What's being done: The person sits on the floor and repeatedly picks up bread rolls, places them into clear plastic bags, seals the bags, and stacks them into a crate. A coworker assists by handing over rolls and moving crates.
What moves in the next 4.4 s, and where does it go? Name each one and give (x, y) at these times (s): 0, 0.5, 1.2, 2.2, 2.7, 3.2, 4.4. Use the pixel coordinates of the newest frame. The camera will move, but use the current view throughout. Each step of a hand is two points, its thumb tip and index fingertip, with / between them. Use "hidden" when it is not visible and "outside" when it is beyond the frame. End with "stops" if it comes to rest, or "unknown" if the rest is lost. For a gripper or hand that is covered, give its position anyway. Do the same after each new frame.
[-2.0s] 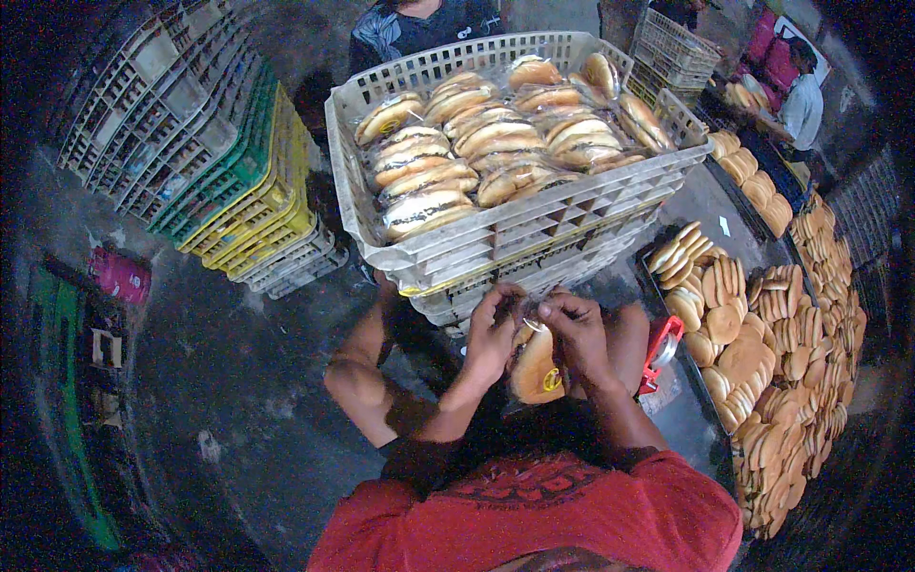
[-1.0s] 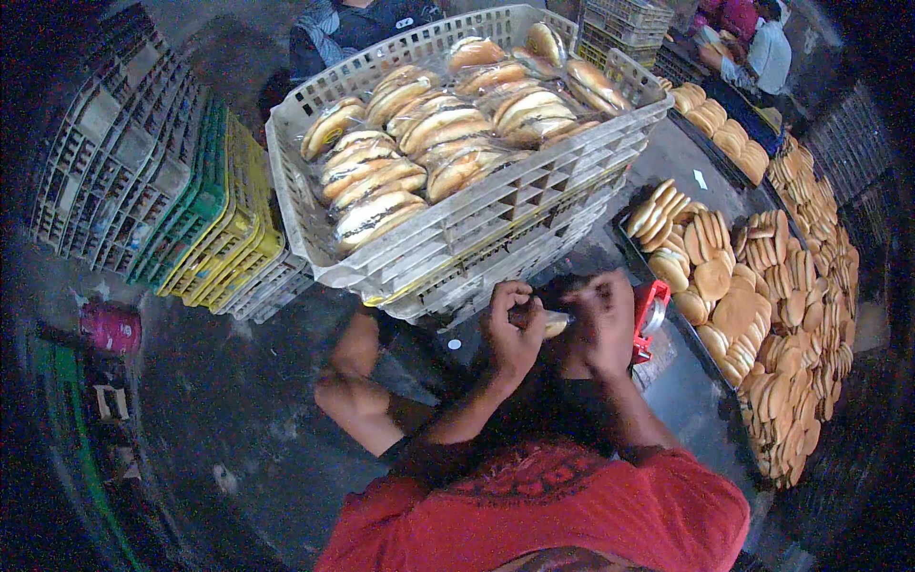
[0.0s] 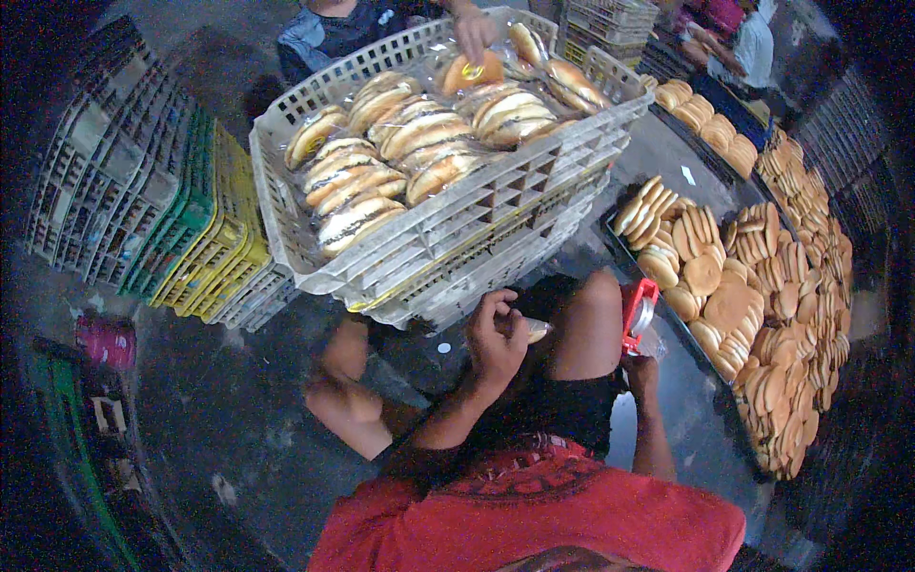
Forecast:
filled bun in clear bag: (533, 330) (521, 343) (390, 70) (320, 148) (326, 140) stops
filled bun in clear bag: (313, 134) (313, 134) (313, 134) (309, 117) (336, 212) (456, 324) (486, 356)
left hand: (517, 312)/(511, 294) (513, 326)/(508, 313) (317, 162)/(299, 115) (287, 107)/(287, 103) (359, 232)/(301, 181) (452, 323)/(425, 286) (461, 308)/(456, 303)
right hand: (619, 361)/(625, 361) (524, 326)/(525, 315) (376, 172)/(393, 67) (332, 135)/(333, 124) (356, 154)/(354, 147) (469, 274)/(476, 282) (472, 304)/(481, 305)

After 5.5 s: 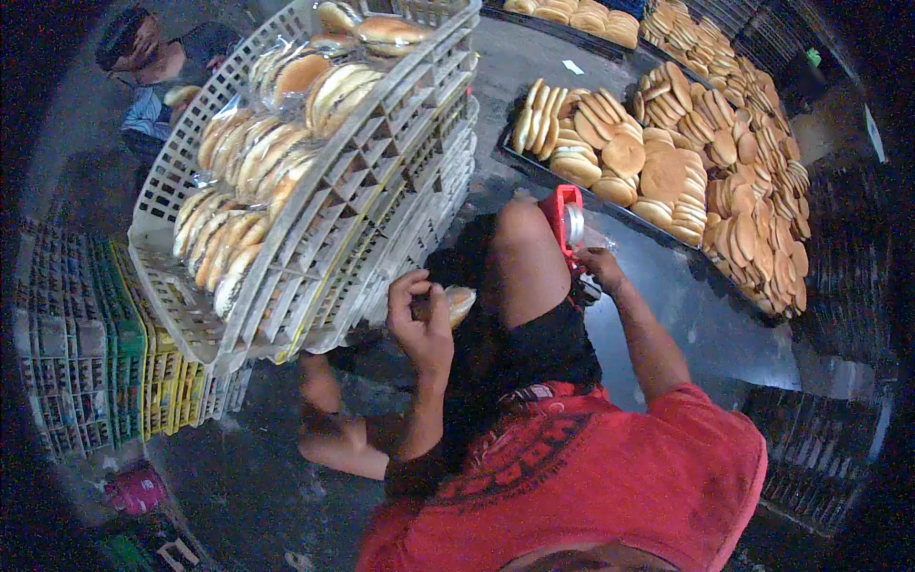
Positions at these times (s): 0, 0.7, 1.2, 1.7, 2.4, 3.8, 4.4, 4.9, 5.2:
filled bun in clear bag: (456, 306) (474, 301) (446, 319) (134, 147) (177, 208) stops
filled bun in clear bag: (288, 196) (288, 196) (288, 196) (288, 196) (295, 180) (403, 340) (439, 338) (425, 308) (468, 315)
left hand: (435, 290)/(423, 279) (456, 288)/(445, 273) (408, 296)/(399, 281) (157, 191)/(128, 178) (293, 219)/(285, 217) (386, 331)/(360, 294) (397, 292)/(390, 281) (404, 281)/(402, 279) (447, 283)/(435, 272)
right hand: (579, 245)/(576, 254) (537, 281)/(536, 278) (463, 313)/(454, 286) (421, 223)/(424, 236) (427, 273)/(431, 278) (403, 301)/(398, 295) (413, 277)/(416, 278) (424, 270)/(432, 272) (551, 232)/(551, 235)

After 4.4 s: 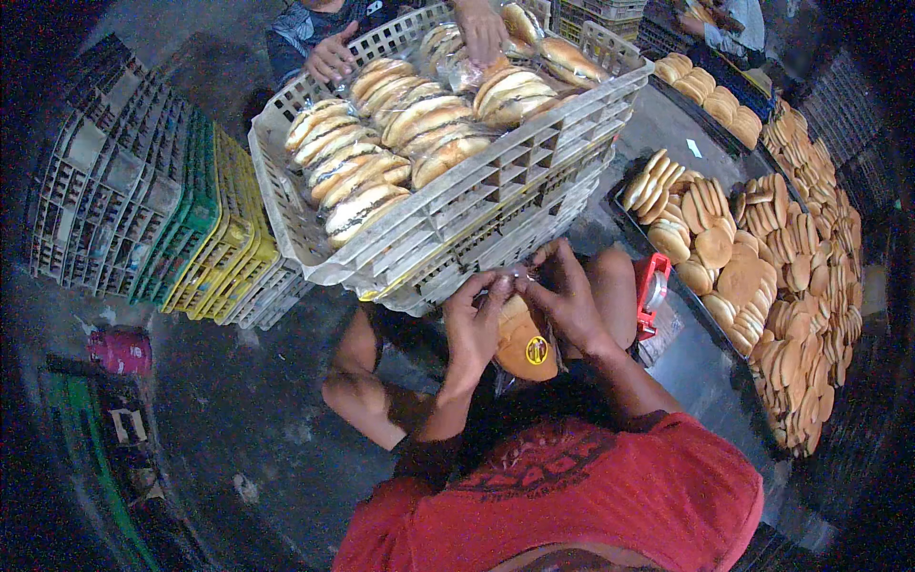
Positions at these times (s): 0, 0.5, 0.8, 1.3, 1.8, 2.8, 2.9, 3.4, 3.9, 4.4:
filled bun in clear bag: (525, 337) (523, 307) (552, 330) (565, 328) (563, 327) (573, 107) (487, 108) (474, 131) (464, 149) (464, 149)
filled bun in clear bag: (449, 159) (449, 159) (449, 159) (449, 159) (449, 159) (449, 159) (438, 158) (481, 102) (546, 312) (512, 324)
left hand: (503, 283)/(500, 271) (513, 276)/(511, 274) (545, 294)/(538, 281) (556, 299)/(553, 285) (561, 308)/(558, 294) (433, 146)/(418, 138) (425, 109)/(416, 108) (377, 134)/(381, 124) (489, 321)/(495, 261) (503, 305)/(494, 274)
right hand: (525, 276)/(526, 278) (535, 274)/(539, 279) (638, 289)/(636, 292) (642, 342)/(641, 350) (578, 323)/(585, 306) (593, 154)/(589, 82) (530, 126)/(502, 74) (512, 87)/(482, 92) (540, 247)/(539, 248) (517, 275)/(508, 272)

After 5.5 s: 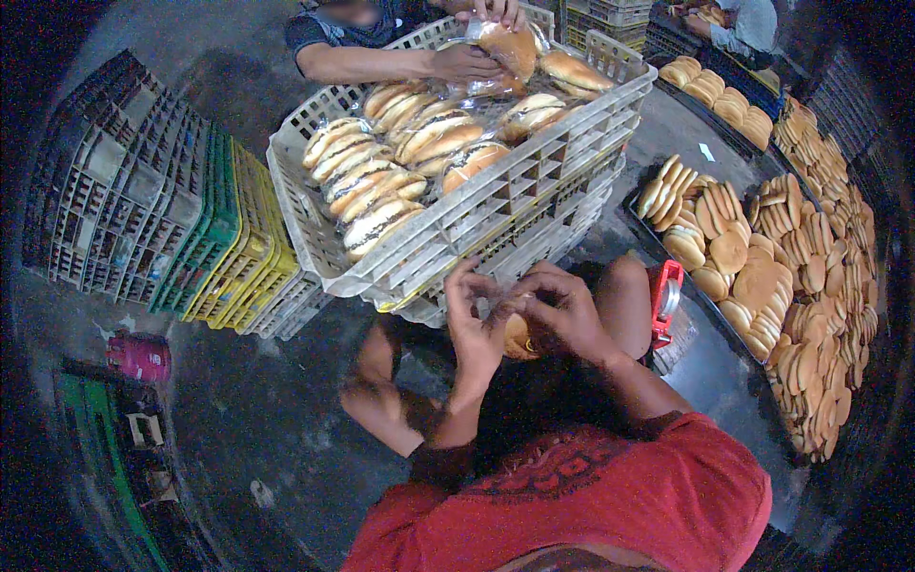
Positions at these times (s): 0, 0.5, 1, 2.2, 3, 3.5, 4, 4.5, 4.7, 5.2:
filled bun in clear bag: (520, 333) (538, 326) (542, 310) (587, 332) (597, 215) (476, 40) (462, 170) (464, 156) stops
filled bun in clear bag: (533, 114) (533, 114) (533, 114) (533, 114) (533, 114) (478, 123) (275, 171) (485, 227) (487, 297) (503, 327)
left hand: (502, 287)/(499, 289) (526, 286)/(524, 280) (526, 286)/(520, 283) (573, 320)/(569, 305) (538, 255)/(550, 226) (460, 133)/(457, 126) (251, 209)/(265, 200) (504, 311)/(449, 256) (522, 312)/(476, 258) (508, 309)/(502, 283)
right hand: (520, 309)/(518, 299) (540, 285)/(543, 287) (540, 282)/(542, 279) (605, 334)/(605, 318) (593, 247)/(619, 202) (495, 72)/(488, 27) (470, 175)/(448, 163) (517, 204)/(513, 199) (525, 249)/(527, 251) (525, 256)/(525, 270)

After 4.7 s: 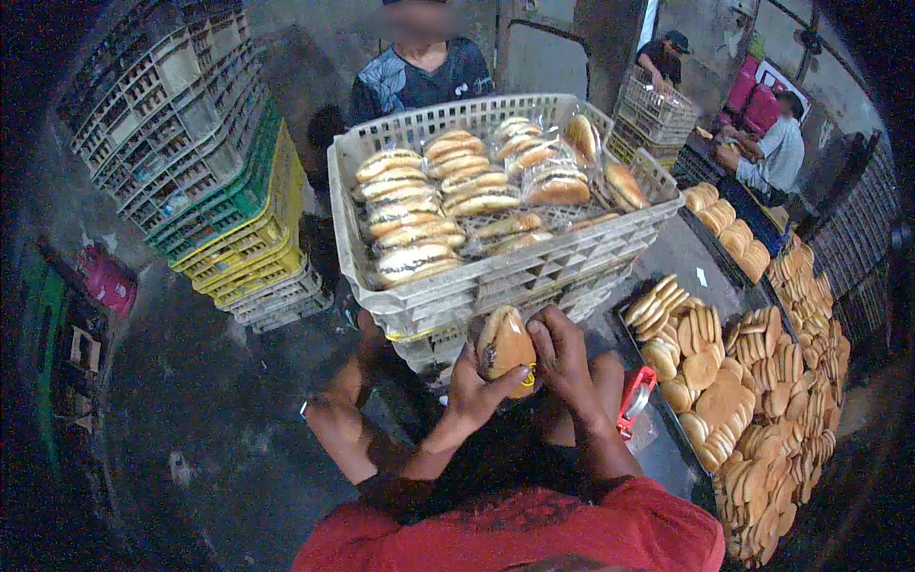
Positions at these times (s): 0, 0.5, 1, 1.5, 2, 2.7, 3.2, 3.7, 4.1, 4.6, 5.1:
filled bun in clear bag: (506, 350) (510, 381) (504, 381) (525, 394) (539, 374) (567, 394) (576, 402) (562, 402) (606, 292) (512, 194) (509, 202)
left hand: (525, 373)/(492, 317) (511, 368)/(508, 346) (510, 371)/(501, 343) (514, 357)/(512, 351) (521, 356)/(517, 353) (547, 379)/(545, 364) (556, 387)/(557, 372) (552, 382)/(547, 361) (550, 308)/(554, 288) (473, 199)/(464, 195) (491, 189)/(484, 172)
right hand: (538, 322)/(536, 324) (534, 328)/(528, 340) (524, 352)/(518, 346) (530, 358)/(528, 361) (538, 361)/(538, 353) (622, 422)/(618, 429) (605, 433)/(610, 431) (558, 414)/(570, 390) (588, 324)/(621, 276) (526, 205)/(511, 173) (531, 211)/(508, 190)

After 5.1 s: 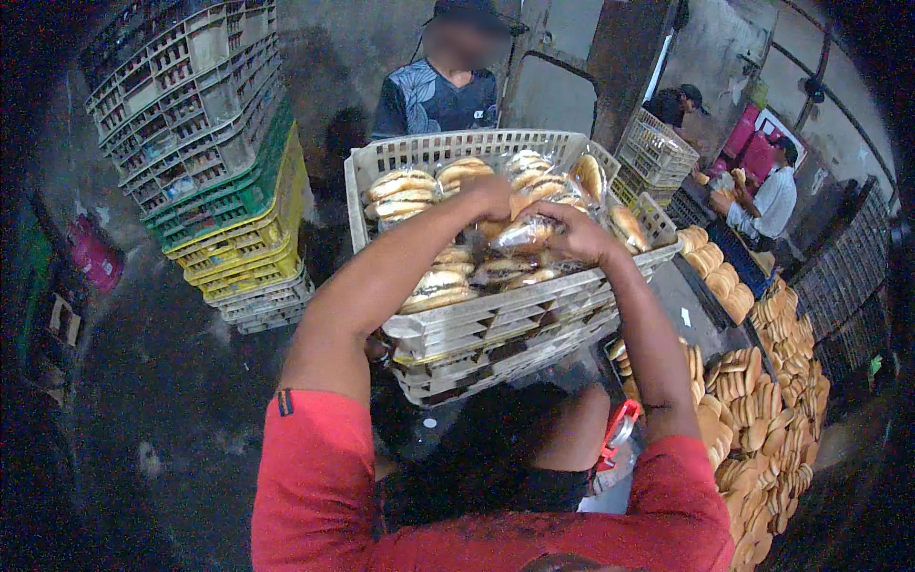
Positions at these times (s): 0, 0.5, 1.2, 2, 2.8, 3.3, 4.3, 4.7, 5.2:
filled bun in clear bag: (523, 235) (496, 240) (510, 240) stops
filled bun in clear bag: (497, 219) (446, 192) (515, 394) (510, 419) (529, 408) (537, 424) (555, 426) (600, 326) (490, 213)
left hand: (500, 219)/(495, 202) (392, 181)/(433, 164) (510, 391)/(502, 353) (494, 378)/(496, 365) (518, 375)/(516, 370) (536, 399)/(532, 387) (554, 409)/(549, 392) (575, 371)/(567, 324) (475, 178)/(472, 169)
right hand: (542, 245)/(521, 223) (501, 240)/(494, 228) (540, 358)/(529, 365) (518, 382)/(514, 383) (537, 384)/(539, 380) (621, 443)/(616, 446) (557, 433)/(570, 412) (570, 362)/(608, 311) (507, 222)/(496, 188)

